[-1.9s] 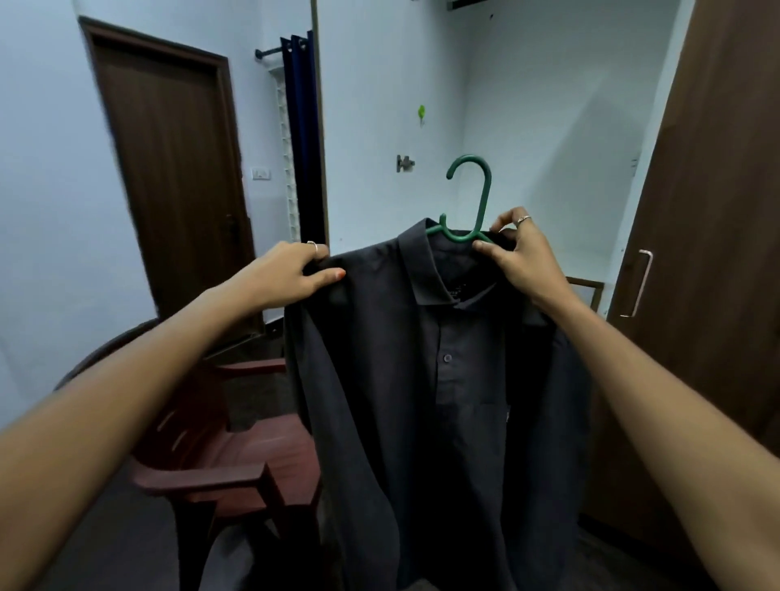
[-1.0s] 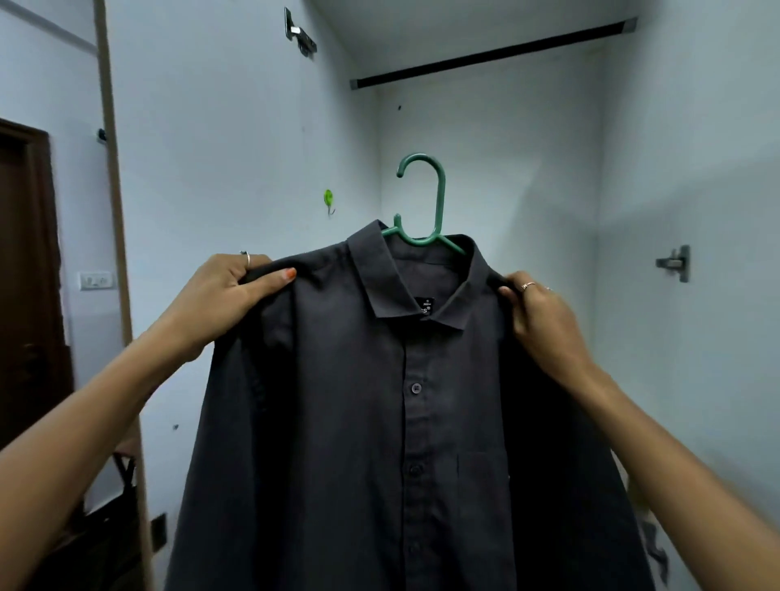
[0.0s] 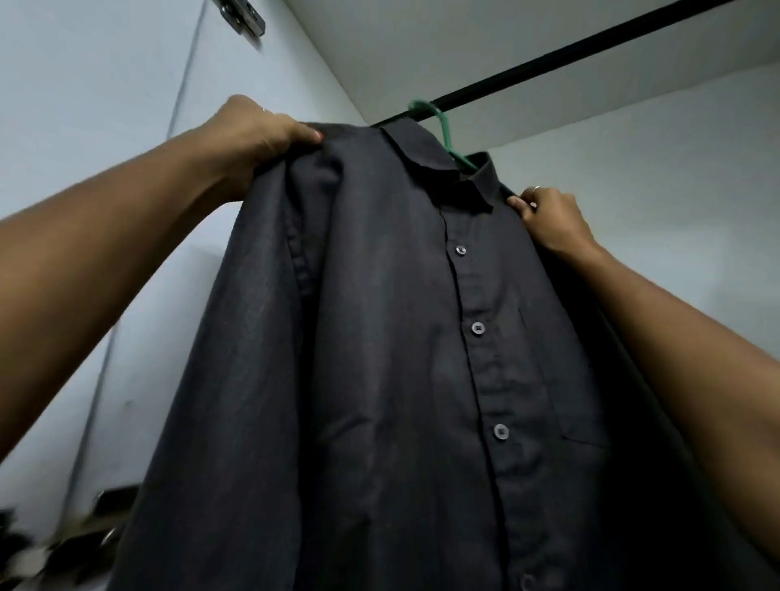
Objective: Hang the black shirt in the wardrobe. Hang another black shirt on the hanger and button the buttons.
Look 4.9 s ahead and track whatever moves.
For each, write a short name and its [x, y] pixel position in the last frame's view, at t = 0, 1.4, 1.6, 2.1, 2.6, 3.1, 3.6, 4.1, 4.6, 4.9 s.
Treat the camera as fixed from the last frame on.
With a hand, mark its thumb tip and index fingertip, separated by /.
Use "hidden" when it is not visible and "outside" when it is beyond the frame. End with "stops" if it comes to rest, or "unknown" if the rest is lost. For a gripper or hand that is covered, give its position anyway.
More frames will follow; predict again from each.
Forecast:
charcoal black shirt: [427, 390] hidden [336, 326] [385, 395] [443, 386] hidden hidden hidden hidden hidden
green plastic hanger: [451, 151] hidden [396, 167] [415, 189] hidden hidden hidden hidden hidden hidden
right hand: [510, 195]/[513, 211] [481, 271]/[485, 281] [460, 269]/[464, 277] [398, 357]/[412, 322] [221, 326]/[244, 277] unknown

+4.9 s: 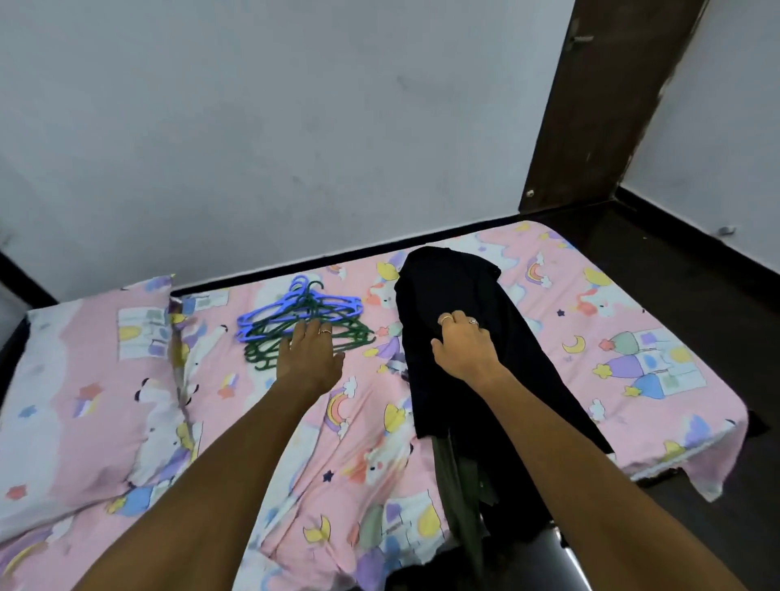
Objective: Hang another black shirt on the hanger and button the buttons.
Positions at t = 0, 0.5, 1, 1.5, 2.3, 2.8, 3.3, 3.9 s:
black shirt with neck label: [487, 366] [487, 366] [487, 366] [487, 366] [431, 286] [417, 240] [486, 130] [364, 327]
left hand: [341, 348]/[324, 318] [366, 281]/[358, 267] [372, 288]/[369, 273] [405, 263]/[401, 257] [402, 165]/[407, 165] [296, 5]/outside unknown
right hand: [435, 339]/[443, 316] [448, 296]/[458, 289] [439, 300]/[450, 293] [426, 242]/[430, 233] [465, 223]/[468, 213] [445, 84]/[479, 86] unknown

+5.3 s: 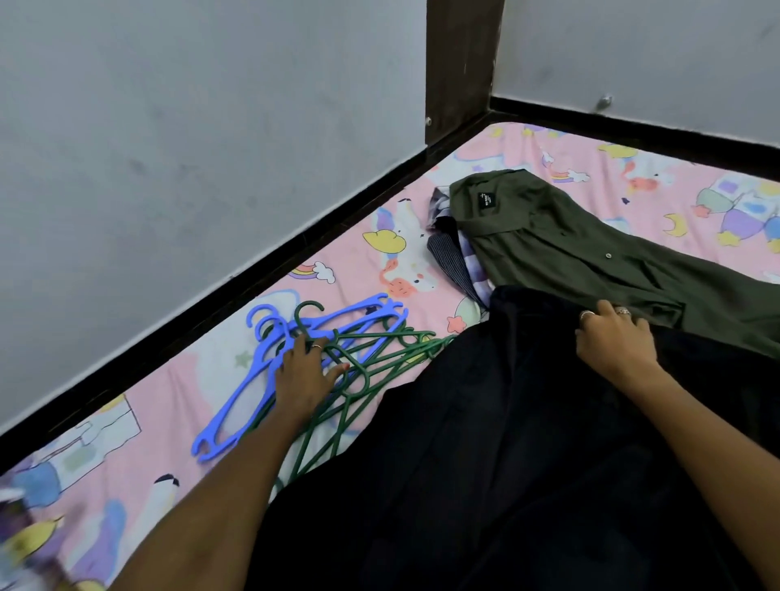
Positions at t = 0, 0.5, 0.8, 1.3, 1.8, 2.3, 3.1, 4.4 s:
black shirt with neck label: [536, 463] [542, 478] [518, 485] [518, 485] [572, 491] [569, 472] [573, 480] [722, 532]
green plastic hanger: [341, 390] [348, 382] [326, 308] [518, 353] [777, 396] [668, 378] [598, 368] [697, 271]
left hand: [341, 363]/[322, 343] [333, 349]/[357, 335] [322, 240]/[358, 234] [532, 240]/[544, 217] [502, 303]/[483, 312] [507, 308]/[497, 305] [584, 354]/[586, 326] [664, 236]/[696, 221]
right hand: [585, 331]/[589, 324] [598, 327]/[608, 323] [457, 319]/[472, 267] [574, 337]/[569, 323] outside [724, 378]/[727, 377] [651, 369]/[650, 366] outside

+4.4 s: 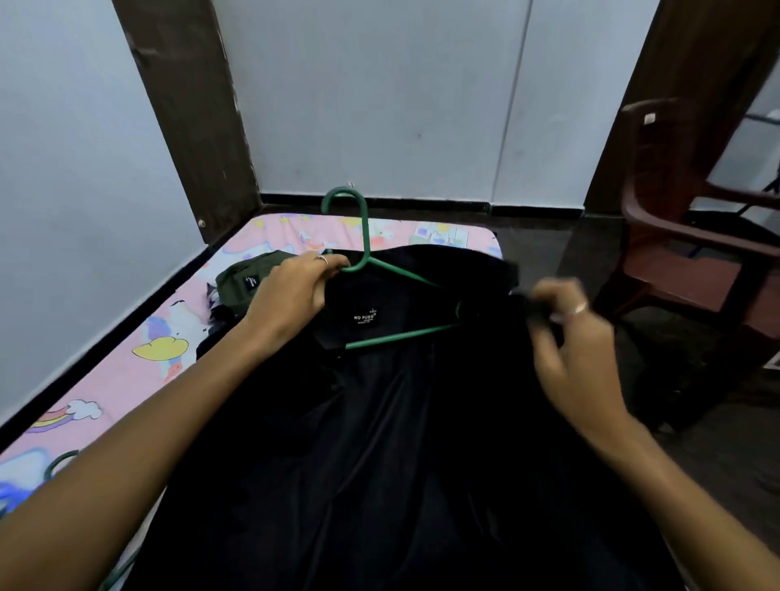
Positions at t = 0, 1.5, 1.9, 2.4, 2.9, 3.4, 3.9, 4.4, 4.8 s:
black shirt with neck label: [396, 445] hidden hidden hidden [371, 550] [377, 559] [376, 561] [369, 550] [365, 543]
green plastic hanger: [360, 290] hidden hidden hidden [386, 398] [385, 409] stops

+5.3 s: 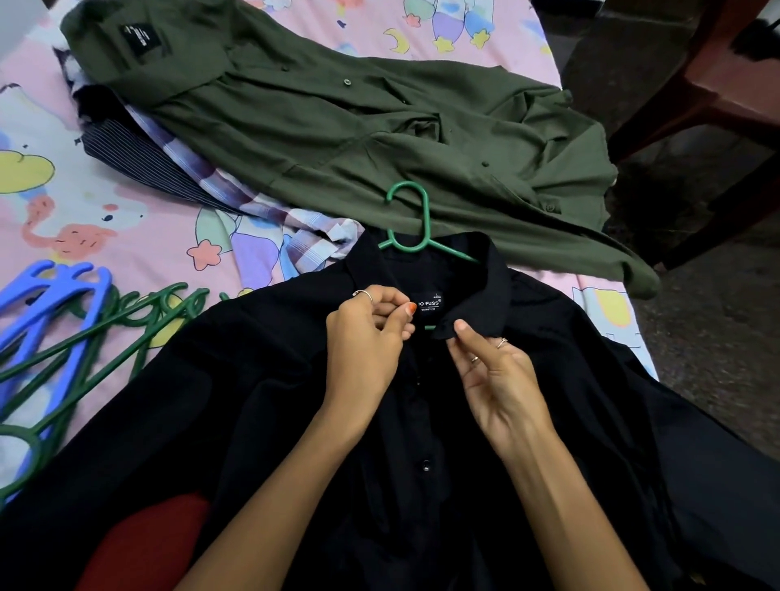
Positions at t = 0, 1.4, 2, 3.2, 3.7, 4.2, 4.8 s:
black shirt with neck label: [427, 451] [420, 421] [415, 421] [408, 430] [400, 432] [403, 435] [427, 482]
left hand: [407, 305]/[410, 306] [405, 313]/[418, 307] [409, 309]/[415, 304] [416, 300]/[418, 297] [409, 299]/[410, 293] [407, 299]/[407, 290] [399, 310]/[394, 283]
right hand: [454, 324]/[468, 329] [421, 304]/[422, 304] [419, 314]/[419, 306] [410, 300]/[411, 306] [404, 308]/[409, 308] [413, 303]/[412, 307] [468, 341]/[470, 343]

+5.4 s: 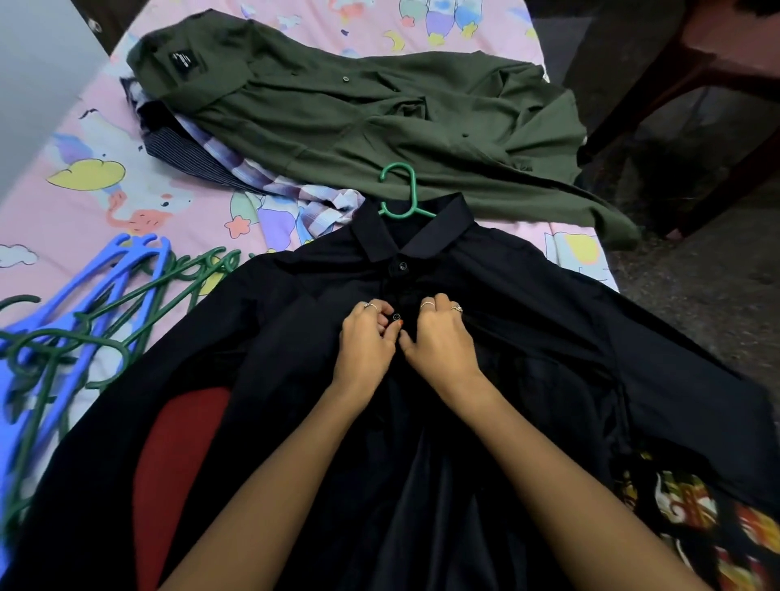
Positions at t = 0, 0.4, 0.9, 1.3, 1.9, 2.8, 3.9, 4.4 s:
black shirt with neck label: [408, 414] [410, 411] [414, 410] [414, 417] [415, 414] [411, 418] [438, 448] [441, 467]
left hand: [395, 319]/[393, 312] [389, 322]/[395, 318] [408, 310]/[410, 303] [408, 321]/[408, 309] [401, 324]/[407, 316] [400, 313]/[397, 305] [425, 370]/[422, 361] [429, 373]/[430, 373]
right hand: [404, 325]/[424, 305] [411, 347]/[418, 332] [421, 310]/[423, 310] [419, 317]/[417, 313] [412, 321]/[411, 322] [405, 312]/[411, 313] [459, 365]/[454, 371] [452, 367]/[453, 372]

